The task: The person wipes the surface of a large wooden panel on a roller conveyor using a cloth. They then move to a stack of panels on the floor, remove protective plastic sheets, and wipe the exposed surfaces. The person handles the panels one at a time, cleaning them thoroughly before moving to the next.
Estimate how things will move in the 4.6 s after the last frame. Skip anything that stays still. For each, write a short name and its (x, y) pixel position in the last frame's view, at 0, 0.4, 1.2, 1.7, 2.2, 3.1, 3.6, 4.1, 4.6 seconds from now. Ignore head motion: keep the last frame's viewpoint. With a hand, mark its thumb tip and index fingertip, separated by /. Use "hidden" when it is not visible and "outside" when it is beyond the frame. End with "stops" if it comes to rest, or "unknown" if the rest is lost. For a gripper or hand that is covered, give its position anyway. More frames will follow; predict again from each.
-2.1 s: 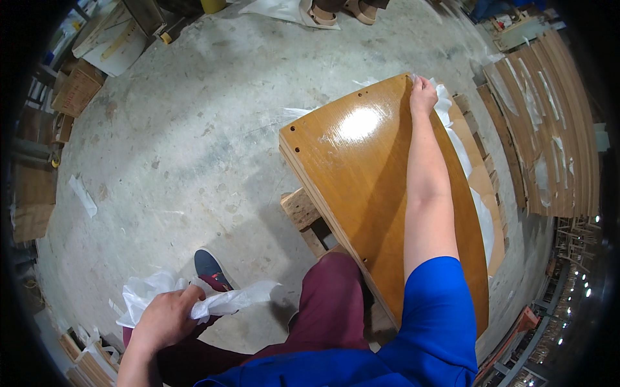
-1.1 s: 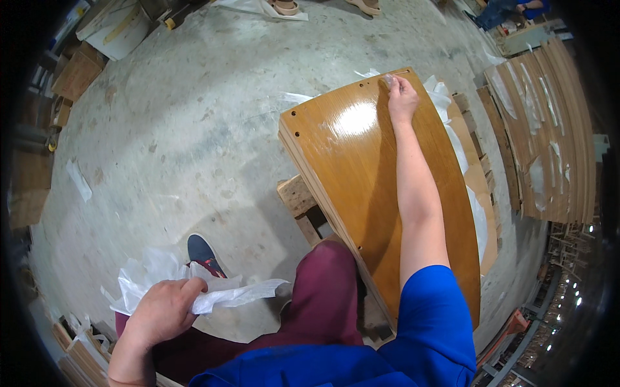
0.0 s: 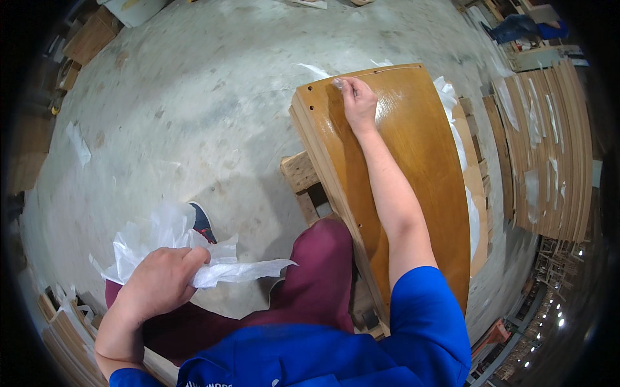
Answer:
bunch of white plastic foam sheets: (172, 247) (169, 251) (162, 253) (166, 252) (185, 248) (221, 186) (210, 197) (212, 172) (227, 173)
small plastic glue pouch: (340, 85) (319, 90) (314, 88) (321, 110) (329, 128) (366, 225) (372, 236) (390, 296) (390, 304)
left hand: (196, 278)/(200, 264) (195, 283)/(198, 269) (199, 285)/(198, 272) (194, 280)/(200, 268) (181, 247)/(191, 240) (233, 152)/(246, 144) (209, 192)/(209, 171) (203, 164)/(209, 156) (226, 166)/(224, 159)
right hand: (345, 81)/(343, 80) (327, 85)/(326, 84) (316, 86)/(318, 84) (325, 108)/(325, 105) (332, 127)/(332, 126) (372, 227)/(370, 223) (376, 240)/(374, 238) (393, 299)/(392, 296) (394, 308)/(392, 306)

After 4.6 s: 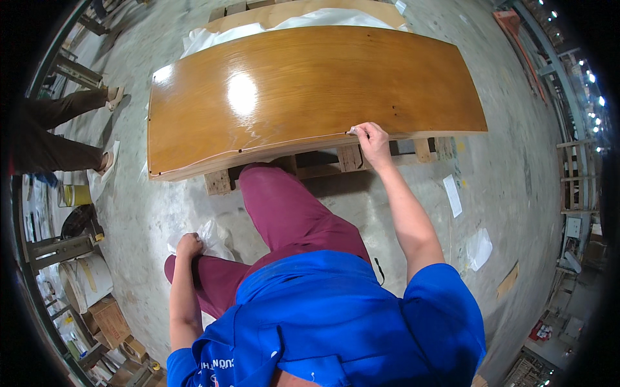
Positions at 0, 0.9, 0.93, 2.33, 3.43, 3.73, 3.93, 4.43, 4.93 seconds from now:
bunch of white plastic foam sheets: (208, 241) (216, 229) (216, 230) (233, 225) (232, 228) (233, 227) (234, 228) (237, 243) (258, 260)
small plastic glue pouch: (354, 131) (432, 130) (433, 130) (432, 133) (481, 133) (482, 134) (487, 137) (399, 57) (369, 37)
left hand: (201, 240)/(199, 239) (222, 239)/(221, 239) (224, 239)/(223, 239) (259, 236)/(252, 230) (263, 237)/(256, 229) (264, 235)/(256, 230) (264, 238)/(254, 230) (266, 242)/(259, 236) (274, 253)/(271, 247)
right hand: (359, 128)/(359, 129) (436, 128)/(435, 129) (438, 128)/(437, 130) (436, 133)/(435, 129) (483, 131)/(482, 131) (485, 132)/(484, 132) (490, 135)/(489, 134) (400, 55)/(397, 53) (367, 33)/(368, 32)

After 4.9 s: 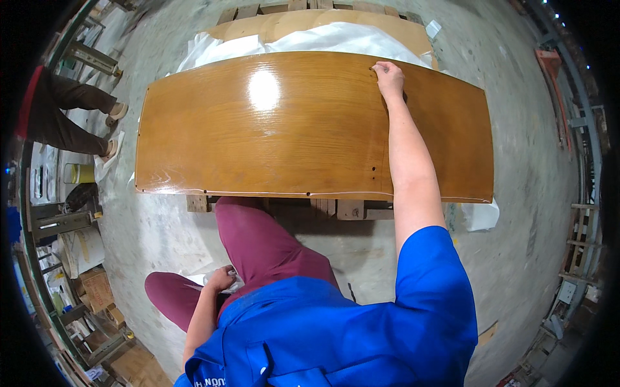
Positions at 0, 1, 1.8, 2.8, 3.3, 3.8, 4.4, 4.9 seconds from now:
bunch of white plastic foam sheets: (221, 279) (213, 265) (213, 263) (205, 248) (187, 291) (189, 301) (276, 349) (342, 299)
small plastic glue pouch: (376, 68) (379, 125) (381, 179) (182, 205) (157, 265) (187, 283) (286, 318) (386, 265)
left hand: (236, 276)/(236, 269) (242, 265)/(236, 260) (243, 264)/(239, 256) (193, 217)/(202, 213) (166, 280)/(170, 275) (187, 293)/(194, 285) (270, 325)/(290, 328) (380, 274)/(380, 273)
right hand: (373, 63)/(377, 61) (381, 122)/(382, 122) (384, 178)/(384, 176) (182, 206)/(175, 195) (160, 269)/(157, 271) (190, 289)/(185, 285) (291, 316)/(275, 313) (382, 281)/(372, 263)

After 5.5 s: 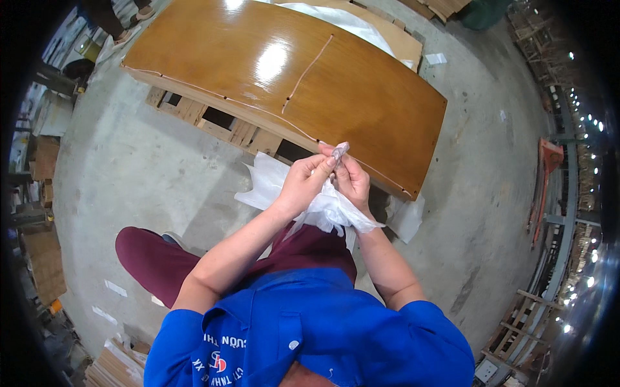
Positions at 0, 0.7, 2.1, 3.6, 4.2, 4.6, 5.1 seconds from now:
bunch of white plastic foam sheets: (310, 201) (324, 205) (302, 203) (300, 204) stops
small plastic glue pouch: (339, 153) (423, 161) (446, 104) (435, 144) (423, 174) (417, 191) (416, 193)
left hand: (334, 159)/(339, 171) (368, 207)/(360, 220) (322, 217)/(319, 224) stops
right hand: (337, 160)/(327, 147) (422, 165)/(421, 153) (447, 101)/(447, 101) (437, 142)/(436, 141) (426, 174)/(424, 173) (420, 192)/(420, 191) (417, 194)/(417, 193)

